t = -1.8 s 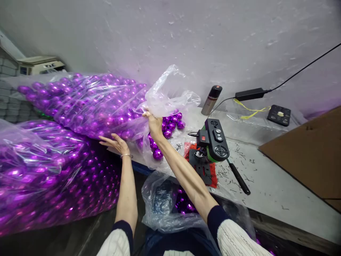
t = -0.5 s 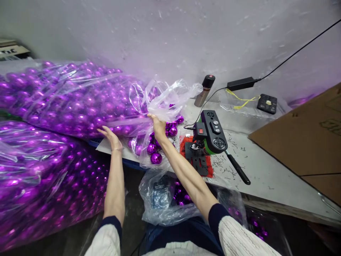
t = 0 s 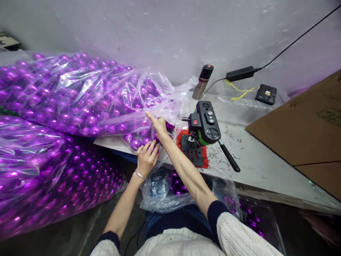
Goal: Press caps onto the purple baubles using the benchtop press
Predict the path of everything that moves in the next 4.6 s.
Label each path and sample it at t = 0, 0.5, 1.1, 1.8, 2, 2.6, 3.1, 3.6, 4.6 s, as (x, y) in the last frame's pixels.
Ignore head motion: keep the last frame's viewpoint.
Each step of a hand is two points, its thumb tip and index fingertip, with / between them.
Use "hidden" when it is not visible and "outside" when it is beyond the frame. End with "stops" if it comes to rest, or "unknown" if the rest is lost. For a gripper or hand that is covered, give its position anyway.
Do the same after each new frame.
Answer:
large clear bag of purple baubles: (83, 96) (110, 97) stops
black press lever handle: (230, 157) (230, 157) (230, 157) (230, 157) (230, 157) (230, 157) (230, 157) (221, 163) (227, 162)
purple bauble: (152, 148) (169, 145) (205, 171) (204, 160) (202, 154) (207, 150) (206, 150) (202, 149) (200, 151)
left hand: (158, 152)/(158, 144) (166, 150)/(158, 137) (187, 169)/(188, 162) (182, 156)/(181, 155) (187, 153)/(180, 147) (195, 157)/(190, 144) (199, 158)/(191, 144) stops
right hand: (146, 114)/(149, 116) (166, 180)/(162, 169) (186, 178)/(192, 164) (200, 183)/(194, 175) (197, 187)/(191, 179) (197, 188)/(192, 182) (223, 176)/(245, 165) (216, 166)/(210, 167) (224, 160)/(215, 164)

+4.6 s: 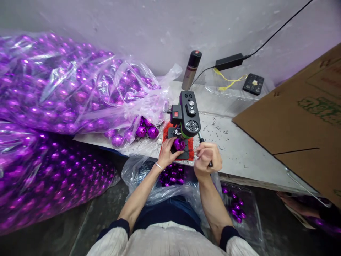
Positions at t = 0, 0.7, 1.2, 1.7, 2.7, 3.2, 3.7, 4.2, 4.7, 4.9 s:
black press lever handle: (206, 154) (205, 155) (206, 154) (210, 149) (199, 157) (203, 156) (204, 153) (206, 152) stops
purple bauble: (153, 133) (160, 131) (162, 138) (176, 141) (180, 142) (180, 144) (177, 186) hidden hidden hidden
purple bauble: (141, 132) (141, 132) (141, 132) (141, 132) (141, 132) (141, 132) (141, 132) (152, 137) (176, 141) (179, 143)
left hand: (184, 152)/(178, 139) (163, 131)/(157, 127) (161, 138)/(159, 131) (180, 148)/(174, 136) (184, 150)/(177, 137) (183, 150)/(178, 137) (154, 138)/(146, 128) (155, 138)/(148, 131) (179, 147)/(173, 136) (182, 149)/(177, 136)
right hand: (204, 152)/(195, 157) (201, 151)/(195, 158) (203, 149)/(196, 157) (207, 143)/(200, 154) (197, 160)/(191, 161) (201, 154)/(193, 158) (201, 150)/(195, 158) (203, 148)/(196, 157) stops

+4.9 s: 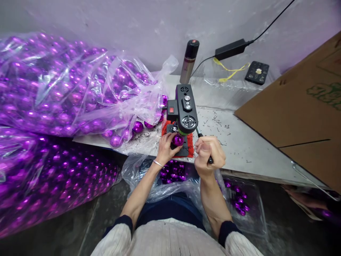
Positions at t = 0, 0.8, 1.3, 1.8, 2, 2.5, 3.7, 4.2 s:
black press lever handle: (206, 149) (199, 154) (195, 156) (204, 149) (203, 150) (204, 150) (201, 153) (198, 154)
purple bauble: (177, 140) (178, 141) (178, 141) (177, 164) (170, 188) hidden hidden hidden
purple bauble: (150, 124) (150, 124) (150, 124) (150, 124) (150, 124) (151, 128) (178, 140) (178, 139)
right hand: (202, 144)/(195, 152) (197, 157)/(190, 159) (195, 158)/(188, 159) (202, 144)/(195, 154) (199, 146)/(193, 155) (200, 146)/(194, 155) (197, 152)/(191, 157) (196, 159)/(189, 159)

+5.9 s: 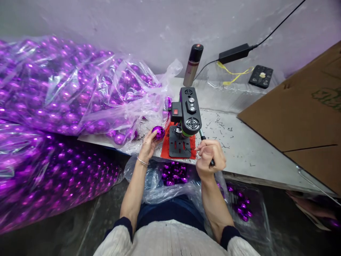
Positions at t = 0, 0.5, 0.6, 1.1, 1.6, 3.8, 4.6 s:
purple bauble: (158, 133) (177, 140) (178, 141) (181, 142) (182, 142) hidden hidden
left hand: (157, 130)/(157, 128) (183, 147)/(176, 134) (183, 148)/(177, 135) (186, 148)/(180, 134) (186, 150)/(179, 135) (161, 115)/(163, 118) (182, 145)/(174, 135)
right hand: (204, 147)/(198, 155) (204, 146)/(198, 153) (204, 146)/(197, 154) (203, 148)/(196, 154) (200, 158)/(193, 160) (201, 148)/(196, 157) (203, 147)/(197, 154)

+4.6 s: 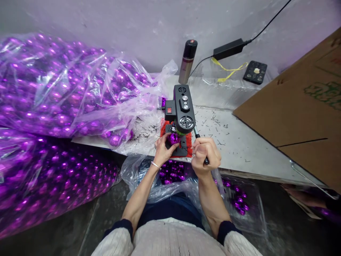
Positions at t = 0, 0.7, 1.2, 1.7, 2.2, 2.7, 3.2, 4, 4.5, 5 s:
black press lever handle: (202, 150) (198, 153) (195, 154) (196, 154) (201, 152) (195, 154) (192, 154) (203, 151) (201, 151) (200, 151)
purple bauble: (173, 139) (176, 141) (176, 141) (177, 141) (178, 140) (177, 141) (177, 141) (176, 148) hidden hidden
left hand: (178, 144)/(170, 134) (182, 146)/(174, 135) (181, 146)/(174, 135) (182, 146)/(174, 135) (182, 146)/(175, 135) (181, 147)/(174, 135) (181, 146)/(174, 135) (181, 156)/(173, 142) (151, 122)/(150, 119) (153, 124)/(149, 120)
right hand: (198, 146)/(191, 153) (195, 153)/(189, 157) (194, 158)/(187, 158) (194, 158)/(187, 158) (198, 151)/(191, 157) (195, 158)/(187, 159) (192, 158)/(185, 159) (199, 146)/(193, 155) stops

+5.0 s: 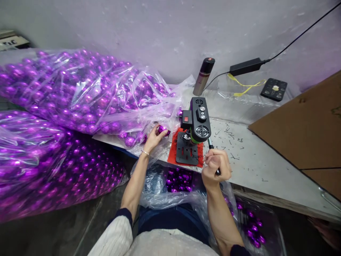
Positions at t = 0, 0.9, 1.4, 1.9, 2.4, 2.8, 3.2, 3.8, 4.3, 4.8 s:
purple bauble: (162, 130) (182, 147) (187, 145) (190, 147) (190, 147) (190, 147) (189, 147) (185, 172) hidden hidden
purple bauble: hidden (157, 134) (157, 134) (157, 134) (157, 134) (157, 134) (157, 134) (157, 135) (160, 132) (182, 147)
left hand: (167, 130)/(163, 125) (186, 153)/(179, 141) (189, 152)/(184, 138) (192, 156)/(187, 142) (192, 156)/(187, 142) (192, 156)/(187, 142) (192, 155)/(187, 142) (166, 139)/(158, 129) (166, 134)/(159, 126) (185, 150)/(180, 141)
right hand: (213, 157)/(205, 164) (211, 157)/(205, 164) (210, 158)/(203, 163) (211, 159)/(203, 164) (208, 166)/(201, 167) (210, 167)/(200, 168) (211, 163)/(201, 167) (212, 157)/(204, 165) (214, 155)/(206, 164) (215, 153)/(208, 163)

